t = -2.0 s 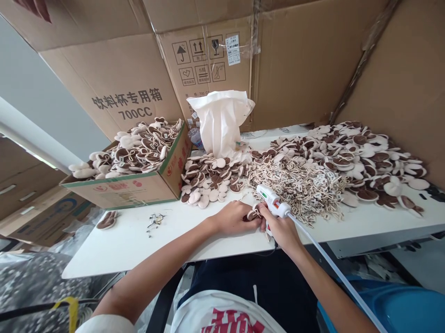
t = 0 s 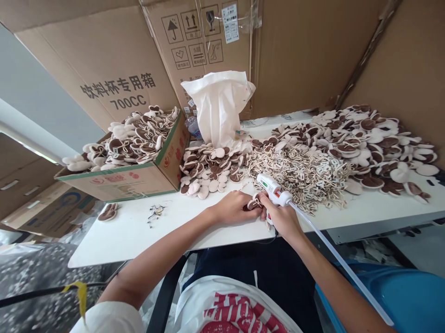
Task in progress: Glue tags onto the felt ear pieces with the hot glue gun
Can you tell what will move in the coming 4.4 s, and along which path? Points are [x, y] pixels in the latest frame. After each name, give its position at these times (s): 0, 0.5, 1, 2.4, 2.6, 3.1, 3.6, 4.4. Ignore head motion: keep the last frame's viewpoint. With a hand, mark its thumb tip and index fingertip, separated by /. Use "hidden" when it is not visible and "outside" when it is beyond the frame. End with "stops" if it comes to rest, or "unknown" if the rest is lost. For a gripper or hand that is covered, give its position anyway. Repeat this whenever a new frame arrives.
left hand: [259, 210]/[254, 217] [259, 211]/[255, 217] [258, 210]/[253, 217] [262, 209]/[262, 216] [262, 209]/[263, 216] [260, 209]/[258, 215] [259, 209]/[260, 217] [262, 219]/[256, 217]

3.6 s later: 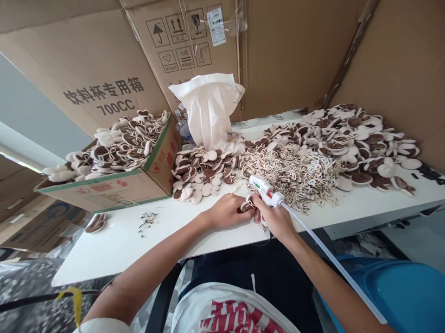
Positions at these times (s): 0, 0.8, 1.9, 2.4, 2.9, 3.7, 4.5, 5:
brown felt ear piece with string bow: [246, 205] [246, 209] [231, 189] [241, 207] [241, 207] [232, 193] [230, 187] [226, 185]
left hand: [253, 212]/[255, 221] [257, 222]/[250, 221] [241, 188]/[242, 207] [254, 220]/[249, 221] [255, 219]/[248, 219] [247, 202]/[239, 210] [244, 195]/[230, 202] [242, 189]/[232, 203]

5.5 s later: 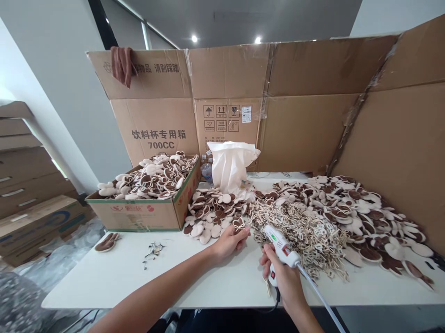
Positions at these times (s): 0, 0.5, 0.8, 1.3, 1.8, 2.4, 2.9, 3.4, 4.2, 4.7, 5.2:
brown felt ear piece with string bow: [238, 226] [233, 210] [193, 159] hidden hidden hidden hidden hidden hidden hidden hidden
left hand: [251, 228]/[243, 241] [239, 207]/[239, 219] [192, 156]/[196, 175] [173, 164]/[171, 181] [243, 229]/[243, 230] [243, 228]/[241, 223] [255, 249]/[260, 248] [255, 250]/[260, 246] [255, 244]/[254, 246] [235, 216]/[236, 220] [239, 224]/[238, 226]

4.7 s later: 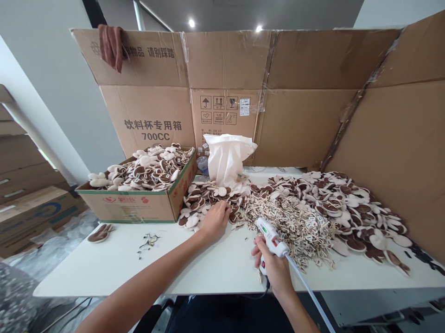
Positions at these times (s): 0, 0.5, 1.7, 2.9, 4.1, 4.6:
left hand: [230, 210]/[230, 214] [233, 217]/[233, 219] [236, 219]/[236, 220] stops

